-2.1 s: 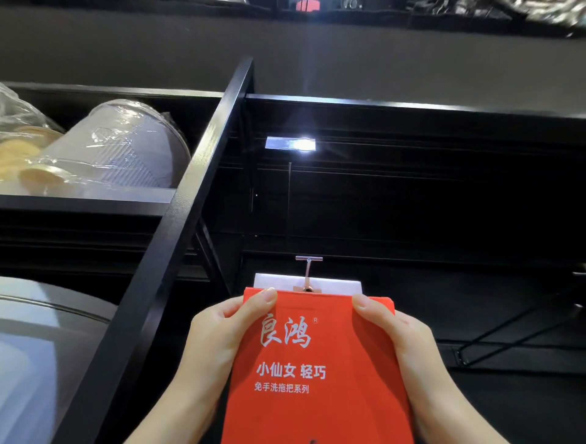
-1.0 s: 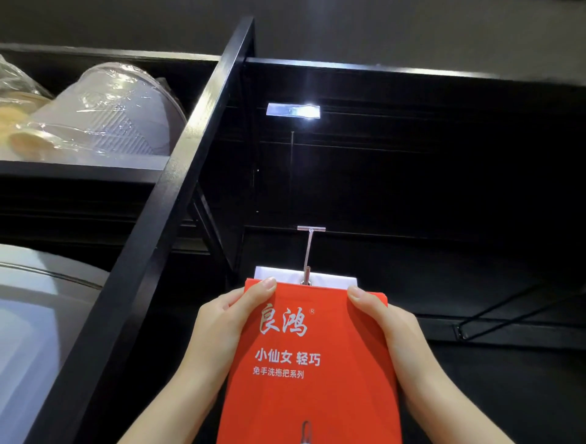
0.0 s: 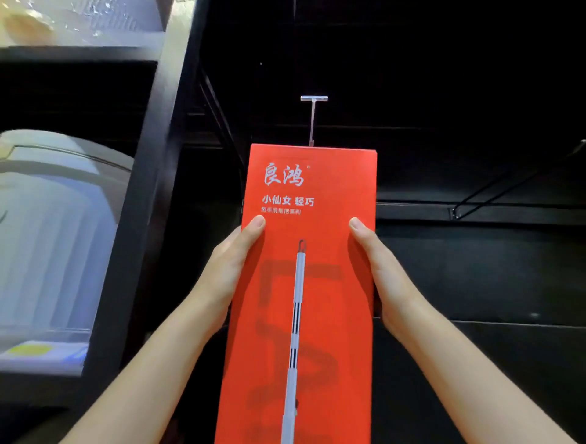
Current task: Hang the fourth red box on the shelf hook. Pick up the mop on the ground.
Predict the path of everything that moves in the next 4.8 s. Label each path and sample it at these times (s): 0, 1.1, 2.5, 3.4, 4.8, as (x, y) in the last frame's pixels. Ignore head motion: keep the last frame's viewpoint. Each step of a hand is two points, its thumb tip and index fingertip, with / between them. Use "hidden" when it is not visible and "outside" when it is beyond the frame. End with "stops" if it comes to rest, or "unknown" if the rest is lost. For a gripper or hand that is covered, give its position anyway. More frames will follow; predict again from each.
red mop box: (302, 307) (299, 338) hidden hidden hidden
left hand: (267, 220)/(283, 224) outside/(266, 419) unknown
right hand: (346, 219)/(327, 216) outside/(335, 441) unknown

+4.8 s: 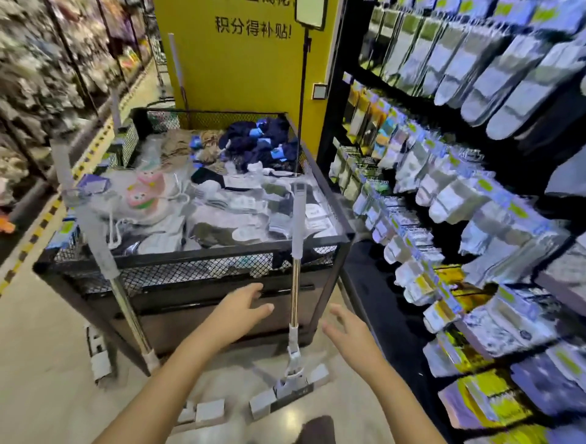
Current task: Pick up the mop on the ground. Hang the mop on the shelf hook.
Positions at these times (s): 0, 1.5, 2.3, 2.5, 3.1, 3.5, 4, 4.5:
white sponge mop with steel pole: (295, 316) (297, 323) outside outside hidden hidden hidden hidden
left hand: (271, 305)/(262, 283) (320, 290)/(318, 289) outside outside unknown
right hand: (320, 320)/(325, 302) (314, 246)/(309, 244) outside unknown

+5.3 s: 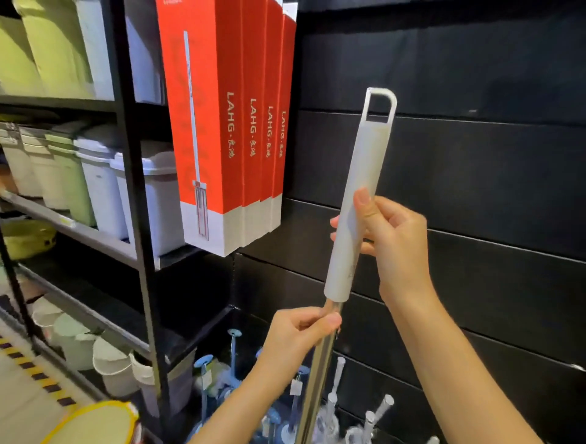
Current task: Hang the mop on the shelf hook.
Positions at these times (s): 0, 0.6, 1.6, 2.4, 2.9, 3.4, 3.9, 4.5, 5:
white sponge mop with steel pole: (318, 375) (353, 246) (384, 153) (381, 161) (381, 168) (383, 177) (384, 183) (379, 184) (378, 200)
left hand: (340, 313)/(343, 328) (351, 183)/(355, 210) (387, 67)/(390, 101) (383, 79)/(388, 111) (391, 90)/(392, 114) (395, 99)/(395, 119) (397, 107)/(395, 124) (394, 111)/(393, 125) (396, 121)/(397, 130)
right hand: (358, 191)/(343, 200) (364, 59)/(353, 85) outside outside outside/(397, 18) (404, 20)/(403, 39) (405, 38)/(405, 53) (404, 44)/(406, 57) (405, 49)/(402, 64)

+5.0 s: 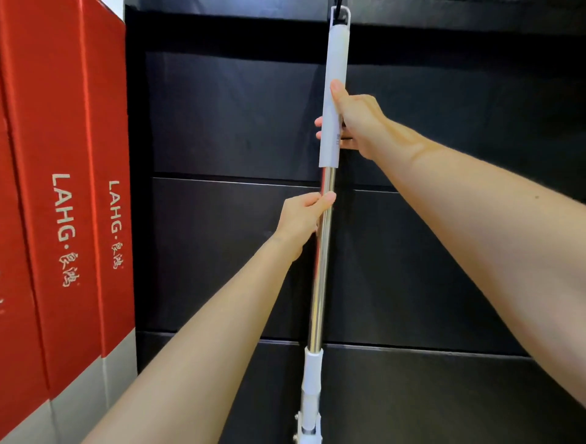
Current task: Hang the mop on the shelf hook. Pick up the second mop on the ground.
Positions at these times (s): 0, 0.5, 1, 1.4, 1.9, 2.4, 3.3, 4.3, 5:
white sponge mop with steel pole: (317, 316) (316, 325) (325, 362) stops
left hand: (333, 195)/(335, 209) (328, 226)/(328, 236) (304, 277)/(291, 254) outside/(360, 426) unknown
right hand: (333, 83)/(327, 107) (335, 101)/(327, 115) (351, 177)/(364, 166) outside unknown

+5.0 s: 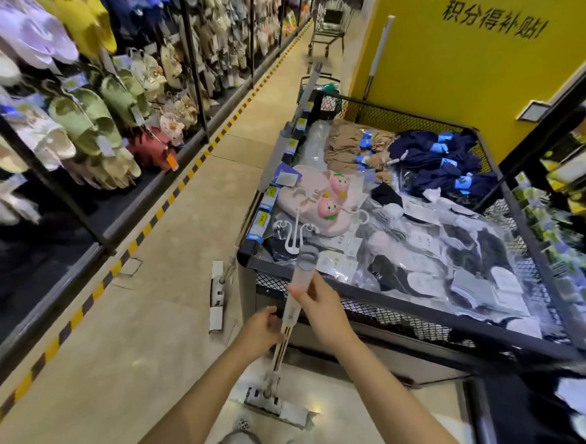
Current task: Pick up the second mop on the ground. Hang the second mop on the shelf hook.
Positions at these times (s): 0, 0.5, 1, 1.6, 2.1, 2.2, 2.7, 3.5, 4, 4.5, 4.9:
white sponge mop with logo on grip: (284, 339) (274, 361) (215, 415) outside hidden hidden hidden hidden hidden hidden hidden
left hand: (285, 339)/(277, 311) (288, 365)/(287, 354) outside unknown
right hand: (287, 284)/(289, 281) (281, 343)/(283, 335) outside unknown

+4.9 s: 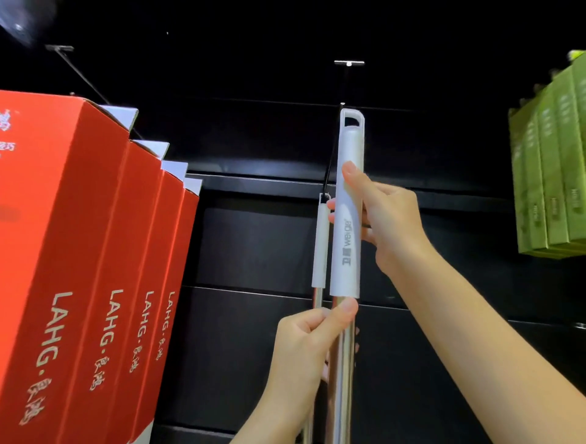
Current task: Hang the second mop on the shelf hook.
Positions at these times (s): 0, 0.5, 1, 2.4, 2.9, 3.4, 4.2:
white sponge mop with logo on grip: (342, 389) (328, 361) (322, 387) (310, 371) (312, 375) (307, 419) outside
left hand: (360, 301)/(350, 338) (339, 265)/(347, 296) (333, 283)/(341, 306) (320, 288)/(324, 306) (321, 287)/(319, 311) (323, 329)/(322, 327) (319, 397)/(312, 383)
right hand: (345, 163)/(336, 189) (330, 147)/(326, 176) (325, 176)/(326, 197) (315, 220)/(317, 236) (317, 222)/(318, 236) (314, 274)/(322, 276) (316, 302)/(312, 310)

